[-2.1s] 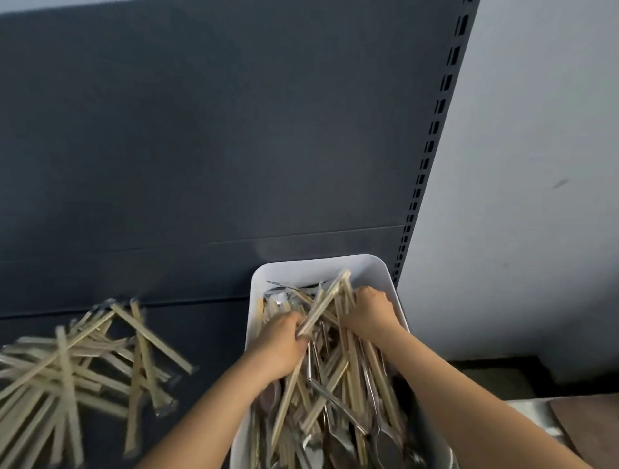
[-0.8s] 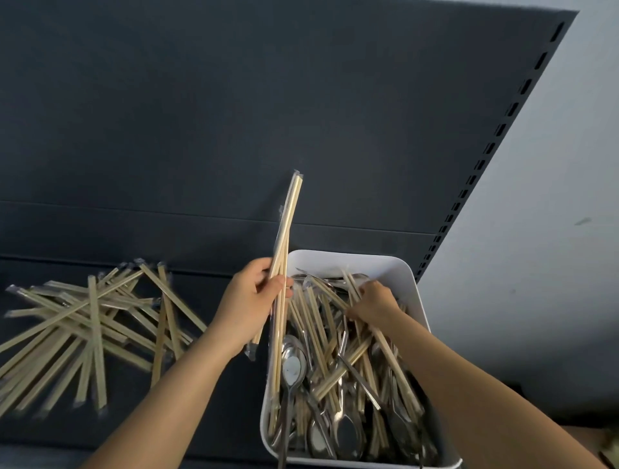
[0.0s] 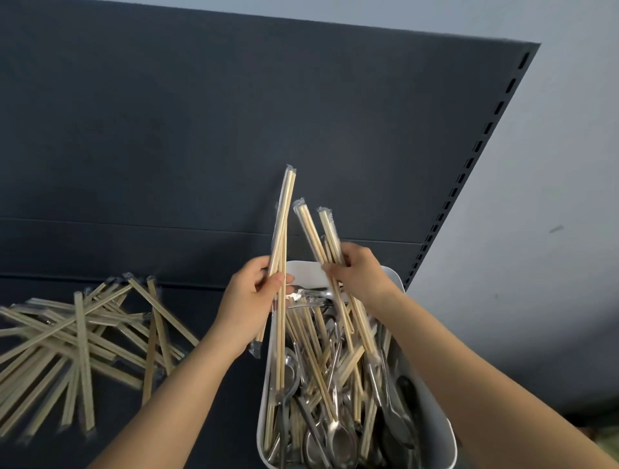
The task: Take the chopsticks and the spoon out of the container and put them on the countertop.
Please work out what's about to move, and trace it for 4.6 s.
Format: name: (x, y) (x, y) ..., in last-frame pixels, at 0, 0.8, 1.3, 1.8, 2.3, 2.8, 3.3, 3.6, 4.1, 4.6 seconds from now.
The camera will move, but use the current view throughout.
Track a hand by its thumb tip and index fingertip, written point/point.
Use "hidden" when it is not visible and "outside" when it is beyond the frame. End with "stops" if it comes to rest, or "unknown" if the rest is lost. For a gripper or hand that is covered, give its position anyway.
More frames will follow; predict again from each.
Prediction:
thin bunch of wrapped chopsticks: (279, 263) (117, 308) (23, 343) (38, 355) (61, 339) stops
bunch of wrapped chopsticks: (339, 285) (282, 205) (136, 283) (150, 326) (168, 314) stops
pair of steel spoons: hidden hidden hidden hidden hidden hidden (340, 402) (340, 400) (334, 343) (330, 306)
left hand: (281, 272)/(286, 258) (120, 305)/(124, 286) (16, 332)/(27, 324) (43, 321)/(51, 305) (98, 305)/(109, 282) (233, 308)/(245, 283) (347, 342)/(345, 313) (345, 354)/(347, 344) (330, 291)/(336, 284) (316, 263)/(321, 258)
right hand: (325, 263)/(330, 268) (268, 188)/(260, 180) (93, 265)/(87, 266) (104, 299)/(110, 295) (134, 294)/(145, 266) (287, 298)/(290, 272) (366, 328)/(359, 306) (374, 356)/(365, 333) (362, 361)/(359, 333) (373, 342)/(359, 343)

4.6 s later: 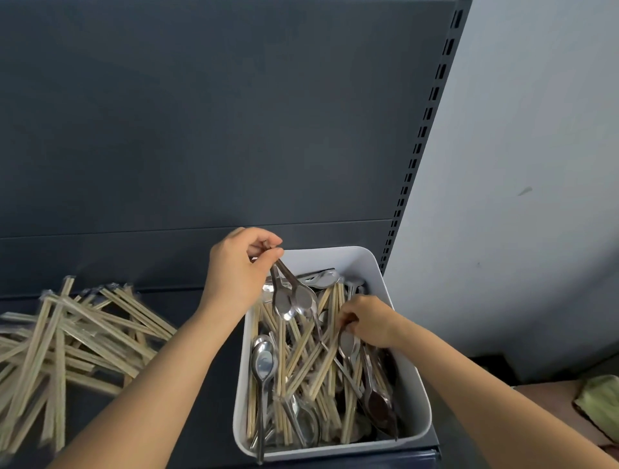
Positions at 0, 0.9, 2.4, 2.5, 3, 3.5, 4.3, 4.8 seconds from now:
pair of steel spoons: (290, 288) (277, 296) outside outside outside outside outside outside
bunch of steel spoons: (363, 372) (349, 348) (109, 294) (21, 326) outside outside outside outside
left hand: (278, 249)/(282, 243) (271, 259)/(273, 253) outside outside outside outside outside outside
right hand: (350, 321)/(337, 324) (335, 324)/(330, 288) (157, 261)/(140, 249) (91, 283)/(66, 272) outside outside outside outside

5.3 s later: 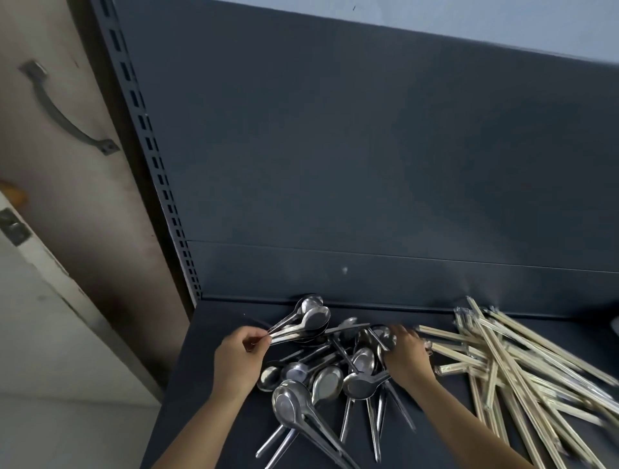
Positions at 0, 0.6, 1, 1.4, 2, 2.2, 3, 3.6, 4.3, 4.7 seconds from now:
bunch of steel spoons: (379, 366) (385, 369) (396, 379) hidden hidden hidden hidden hidden hidden hidden
left hand: (269, 338)/(270, 336) (260, 336)/(265, 334) (364, 339)/(364, 328) (604, 395)/(597, 372) outside outside outside outside outside outside
right hand: (391, 352)/(387, 329) (384, 347)/(388, 322) (476, 350)/(471, 313) outside outside outside outside outside outside outside

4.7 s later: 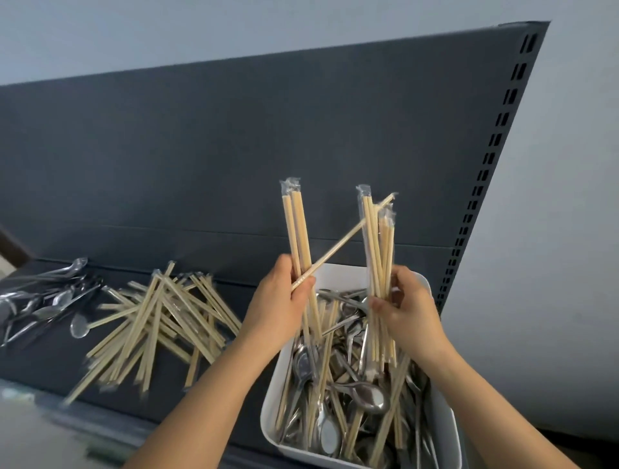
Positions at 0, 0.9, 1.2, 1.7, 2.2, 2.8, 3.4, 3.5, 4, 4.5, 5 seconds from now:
crossed bunch of wrapped chopsticks: (304, 266) (46, 326) (85, 323) (157, 316) (154, 323) (149, 307) stops
thick bunch of wrapped chopsticks: (379, 278) (130, 301) (158, 311) (204, 310) (209, 321) (213, 308) stops
stacked steel spoons: hidden hidden hidden hidden hidden hidden hidden hidden (297, 381) (303, 365) (295, 352)
left hand: (313, 273)/(304, 276) (16, 332)/(6, 339) (59, 320)/(55, 323) (145, 302)/(144, 300) (158, 298)/(162, 278) (215, 307)/(230, 286) (324, 373)/(331, 330) (323, 382)/(326, 334) (318, 373)/(319, 325) (312, 359)/(317, 339) (311, 329)/(308, 317)
right hand: (367, 294)/(374, 277) (115, 310)/(113, 291) (139, 311)/(147, 291) (189, 302)/(193, 284) (198, 306)/(214, 288) (258, 321)/(274, 294) (349, 359)/(350, 328) (348, 357)/(346, 325) (349, 357)/(326, 334) (393, 347)/(376, 328) (374, 302)/(380, 284)

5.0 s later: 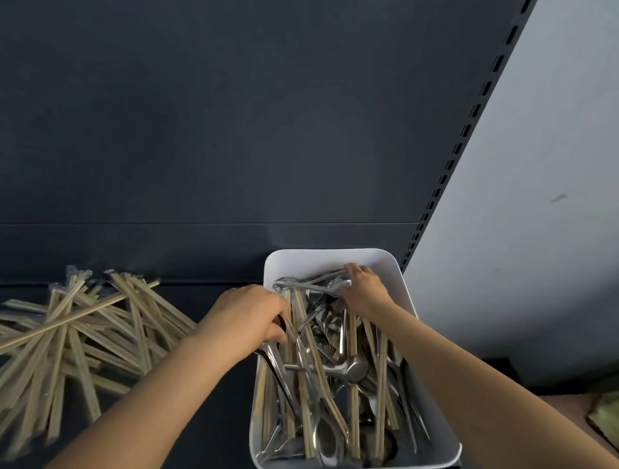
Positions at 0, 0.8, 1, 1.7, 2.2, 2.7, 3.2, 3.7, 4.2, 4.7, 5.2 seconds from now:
stacked steel spoons: (276, 358) (262, 303) (258, 310) outside outside outside outside outside outside outside outside
fanned bunch of steel spoons: (331, 284) (348, 269) (350, 260) (130, 316) outside outside outside outside outside outside hidden
left hand: (292, 328)/(284, 315) (260, 277)/(246, 274) (248, 284)/(235, 282) outside outside outside outside outside outside outside outside
right hand: (345, 284)/(347, 264) (367, 270)/(365, 270) (372, 260)/(371, 258) (174, 297)/(167, 303) outside outside outside outside outside outside outside

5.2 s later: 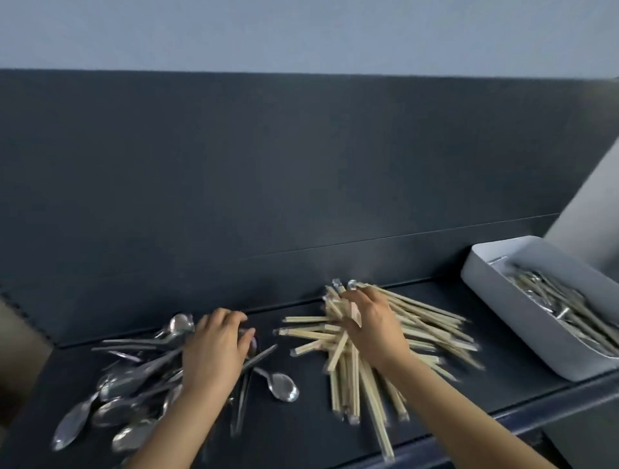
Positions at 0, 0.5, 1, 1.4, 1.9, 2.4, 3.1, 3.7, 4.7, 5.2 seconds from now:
pair of steel soup spoons: hidden hidden hidden hidden hidden (538, 287) (544, 276) (552, 263) (520, 285) (527, 288)
small bunch of steel spoons: hidden hidden hidden hidden (568, 312) (554, 309) (557, 271) (577, 256) (532, 297) (541, 297)
left hand: (250, 343)/(242, 331) (506, 346)/(498, 328) (569, 290)/(556, 273) (553, 298)/(538, 280) (533, 293)/(532, 294) (526, 268)/(524, 266) (531, 254)/(526, 254) (534, 236)/(526, 238) (497, 264)/(488, 263) (502, 265)/(494, 264)
right hand: (345, 315)/(341, 290) outside/(610, 304) (616, 300)/(607, 279) (580, 287)/(566, 267) (574, 312)/(537, 283) (561, 312)/(547, 307) (560, 280)/(569, 279) (569, 242)/(573, 250) (522, 290)/(525, 285) (535, 298)/(541, 294)

